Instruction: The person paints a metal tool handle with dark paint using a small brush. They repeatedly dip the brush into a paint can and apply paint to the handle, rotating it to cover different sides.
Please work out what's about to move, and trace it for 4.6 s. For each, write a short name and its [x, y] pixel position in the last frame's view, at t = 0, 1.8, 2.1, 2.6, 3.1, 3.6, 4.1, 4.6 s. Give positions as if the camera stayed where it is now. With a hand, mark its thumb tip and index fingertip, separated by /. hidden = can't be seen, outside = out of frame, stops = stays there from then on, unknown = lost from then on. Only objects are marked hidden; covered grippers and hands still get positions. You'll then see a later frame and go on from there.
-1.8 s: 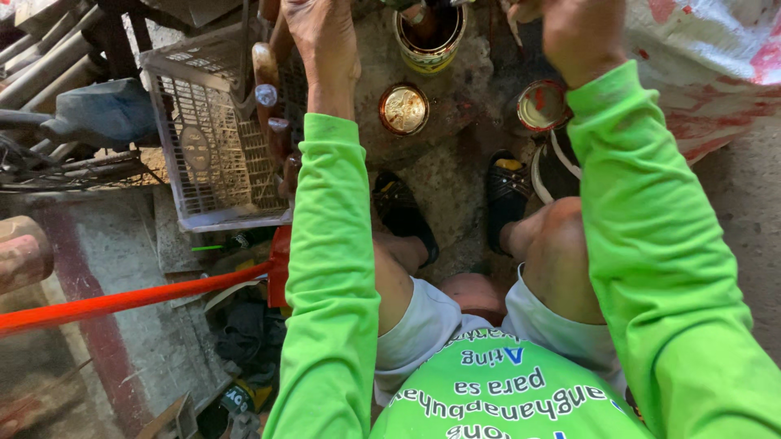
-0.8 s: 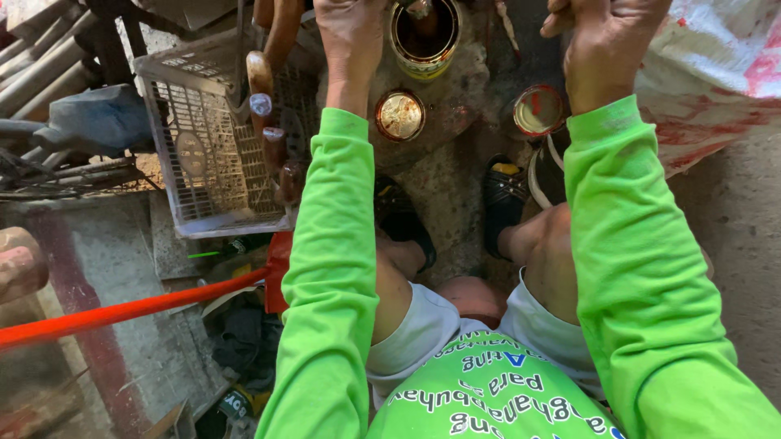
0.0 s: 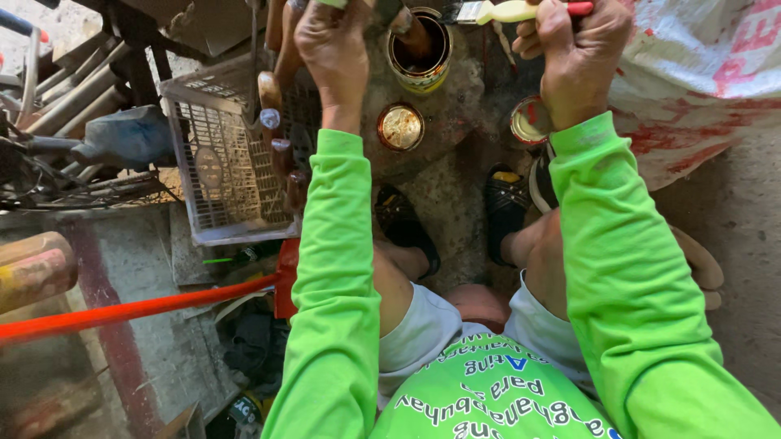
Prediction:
small paintbrush with cream, red-tipped handle: [512, 11] [484, 4] [488, 9] [492, 27] [477, 42] [500, 13] outside outside
metal tool with curved brown handle: [408, 27] [407, 29] [404, 27] [400, 25] [396, 22] [387, 14] [398, 17] [401, 23]
left hand: outside outside/[296, 28] unknown
right hand: outside/[537, 21] outside/[523, 16] [535, 1]/[521, 2] [530, 14]/[516, 15] [496, 26]/[485, 30] outside/[521, 3] outside outside

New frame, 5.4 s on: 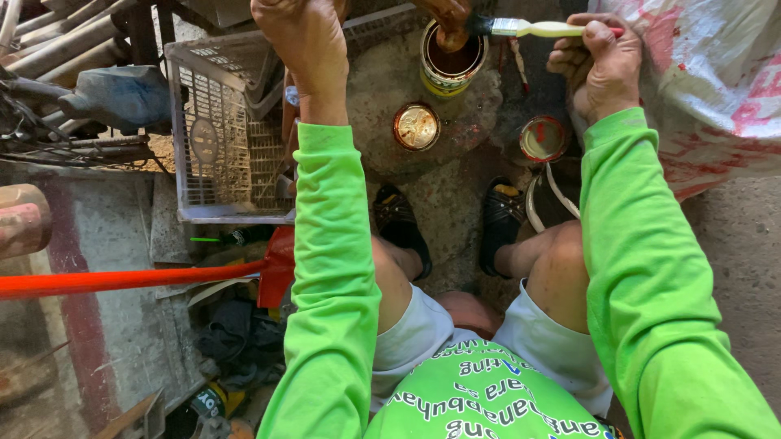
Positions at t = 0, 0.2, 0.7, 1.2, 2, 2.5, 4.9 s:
small paintbrush with cream, red-tipped handle: [544, 28] [542, 41] [524, 51] outside [558, 11] [550, 27] [504, 62]
left hand: outside/[310, 11] outside/[307, 13] outside/[325, 5] outside/[344, 3] outside outside/[320, 18] unknown
right hand: [593, 23]/[579, 20] [584, 33]/[571, 30] [551, 35]/[538, 35] outside/[626, 11] [615, 4]/[597, 10] [597, 21]/[581, 18] [537, 92]/[532, 68]

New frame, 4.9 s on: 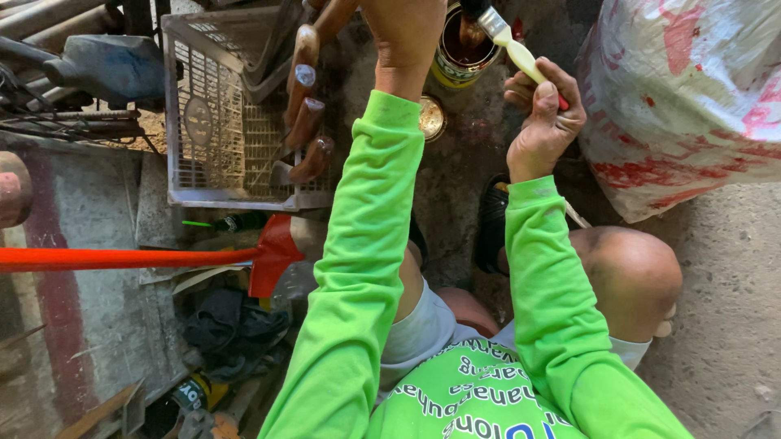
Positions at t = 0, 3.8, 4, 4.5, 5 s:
small paintbrush with cream, red-tipped handle: [517, 54] [517, 86] [533, 74] [528, 72] [541, 85]
right hand: [549, 85]/[544, 62] [549, 109]/[542, 94] [560, 90]/[552, 77] [554, 71]/[544, 66] [574, 86]/[564, 79]

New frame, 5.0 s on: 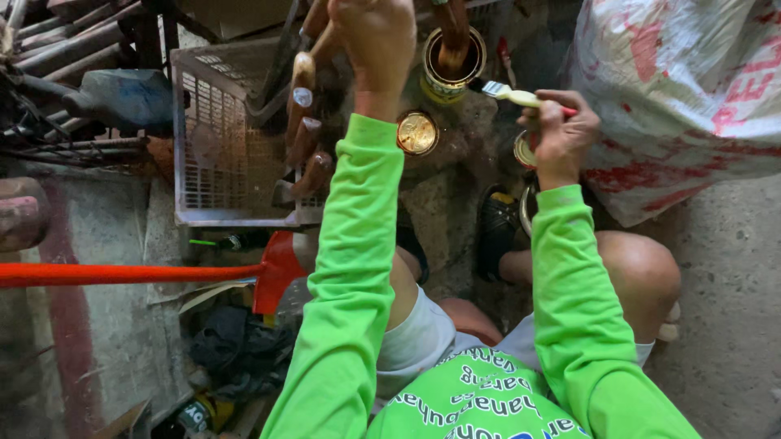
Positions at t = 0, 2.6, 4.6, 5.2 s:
small paintbrush with cream, red-tipped handle: [520, 98] [563, 68] [461, 129] [458, 121]
left hand: outside/[389, 5] outside outside outside
right hand: [551, 97]/[541, 91] [605, 90]/[596, 79] [500, 123]/[494, 116] [511, 116]/[516, 102]

